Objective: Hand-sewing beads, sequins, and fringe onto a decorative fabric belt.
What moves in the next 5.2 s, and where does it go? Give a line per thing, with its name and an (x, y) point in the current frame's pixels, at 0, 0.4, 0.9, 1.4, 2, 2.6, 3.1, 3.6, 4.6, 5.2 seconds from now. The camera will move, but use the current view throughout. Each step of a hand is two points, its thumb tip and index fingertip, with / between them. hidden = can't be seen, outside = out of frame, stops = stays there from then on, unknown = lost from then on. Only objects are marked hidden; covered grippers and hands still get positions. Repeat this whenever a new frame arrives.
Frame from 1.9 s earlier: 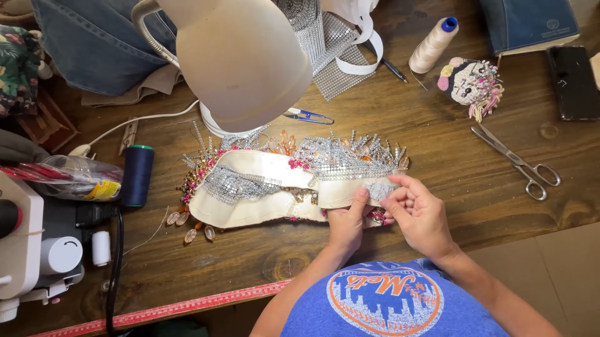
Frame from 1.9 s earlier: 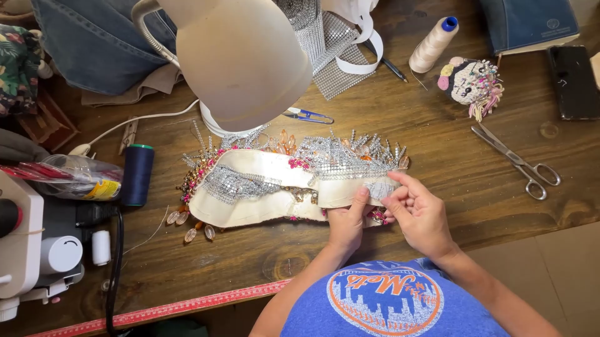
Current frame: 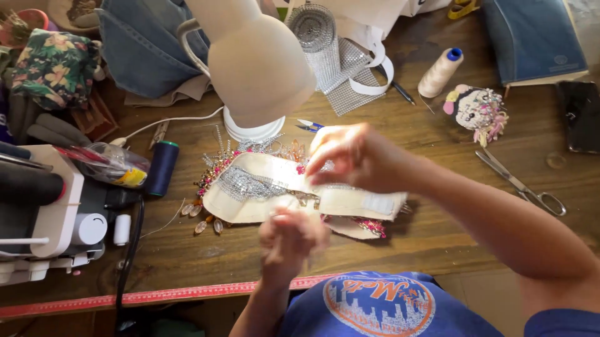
blue thread snips: (312, 126) (319, 122) (393, 207) (375, 203) (380, 212) (369, 204) (372, 202) (437, 168) (517, 172) (517, 172)
sewing needle with thread: hidden (204, 237) (213, 231) (222, 244) (245, 260) (248, 277) (256, 285) (259, 283) hidden (508, 83)
left hand: (284, 220)/(296, 215) (211, 239)/(234, 250) (198, 256)/(226, 271) (203, 270)/(232, 288) (222, 289)/(258, 308) (230, 305)/(262, 323) (238, 315)/(271, 333) (241, 317)/(277, 331) (507, 233)/(498, 258) (490, 218)/(478, 202)
right hand: (310, 181)/(310, 180) (329, 136)/(329, 124) (386, 213)/(399, 207) (373, 212)/(391, 211) (377, 222)/(395, 224) (367, 212)/(386, 215) (369, 212)/(388, 217) (436, 181)/(447, 191) (497, 243)/(476, 219) (515, 64)/(520, 60)

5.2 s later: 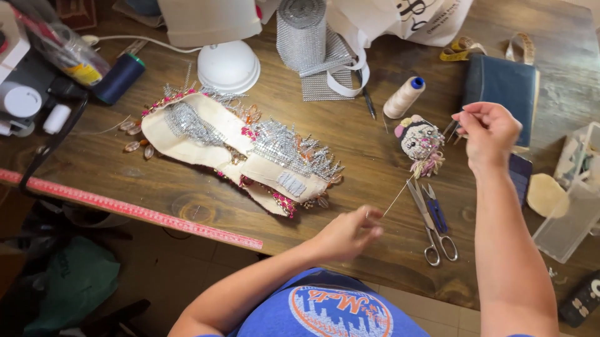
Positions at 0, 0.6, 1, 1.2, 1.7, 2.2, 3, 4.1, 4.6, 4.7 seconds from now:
beaded fringed fabric belt: (240, 152) (240, 152) (225, 148) (236, 147) (244, 157) (255, 163) (207, 144) (212, 141) (218, 143) (217, 143)
sewing needle with thread: (450, 126) (438, 130) hidden hidden hidden hidden hidden hidden hidden hidden
left hand: (381, 232)/(381, 217) (205, 199)/(198, 186) (150, 135)/(128, 108) (177, 117)/(162, 84) (125, 105)/(133, 96) (223, 143)/(224, 100) (141, 137)/(140, 140) (180, 141)/(186, 143) (195, 138)/(195, 141) (195, 138)/(195, 141)
right hand: (461, 112)/(466, 110) (442, 121)/(447, 117) (346, 161)/(360, 146) (274, 200)/(304, 160) (344, 203)/(356, 195) (341, 230)/(355, 225) (245, 120)/(254, 128) (218, 143)/(219, 135) (225, 136)/(223, 134) (224, 136)/(222, 135)

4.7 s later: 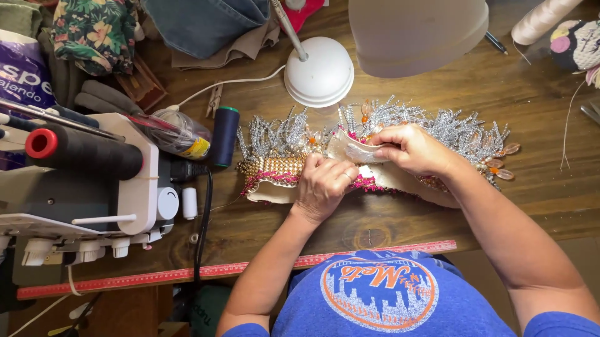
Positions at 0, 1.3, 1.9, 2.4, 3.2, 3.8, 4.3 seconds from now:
left hand: (356, 170)/(356, 172) (358, 172)/(356, 172) (356, 171)/(359, 169) (357, 164)/(359, 161) (359, 166)/(360, 162) (347, 163)/(355, 159) (359, 167)/(360, 161)
right hand: (375, 153)/(370, 152) (373, 156)/(371, 156) (373, 154)/(370, 154) (373, 158)/(374, 157) (369, 159)/(371, 156) (383, 162)/(383, 159) (372, 156)/(373, 157)

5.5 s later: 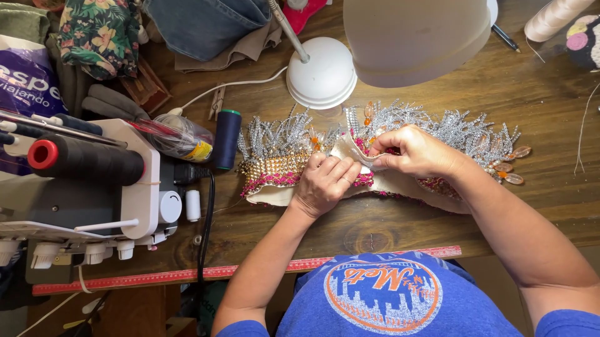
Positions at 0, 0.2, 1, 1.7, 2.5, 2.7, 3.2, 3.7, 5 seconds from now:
beaded fringed fabric belt: (372, 167) (372, 166) (371, 166) (372, 166) (373, 167) (372, 167) (372, 171) (377, 168) (403, 182)
left hand: (359, 171)/(358, 166) (358, 169)/(358, 165) (352, 167)/(358, 165) (354, 169)/(362, 165) (363, 174)/(364, 169) (357, 172)/(362, 168) (356, 159)/(360, 150) (356, 153)/(356, 141) (238, 208)/(246, 188)
right hand: (374, 162)/(376, 161) (371, 163)/(374, 162) (371, 164)/(375, 162) (378, 163)/(376, 161) (371, 164)/(375, 163) (372, 165)/(378, 164) (376, 168)/(372, 144) (373, 163)/(369, 139) (596, 166)/(593, 145)

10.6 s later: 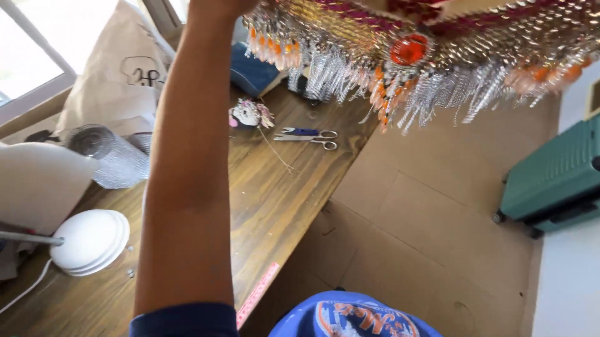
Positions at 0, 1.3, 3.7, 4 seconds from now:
beaded fringed fabric belt: (412, 51) (341, 86) (292, 91) (279, 129)
left hand: (242, 55)/(235, 41) outside (127, 98)/(73, 67) (100, 153)/(25, 126)

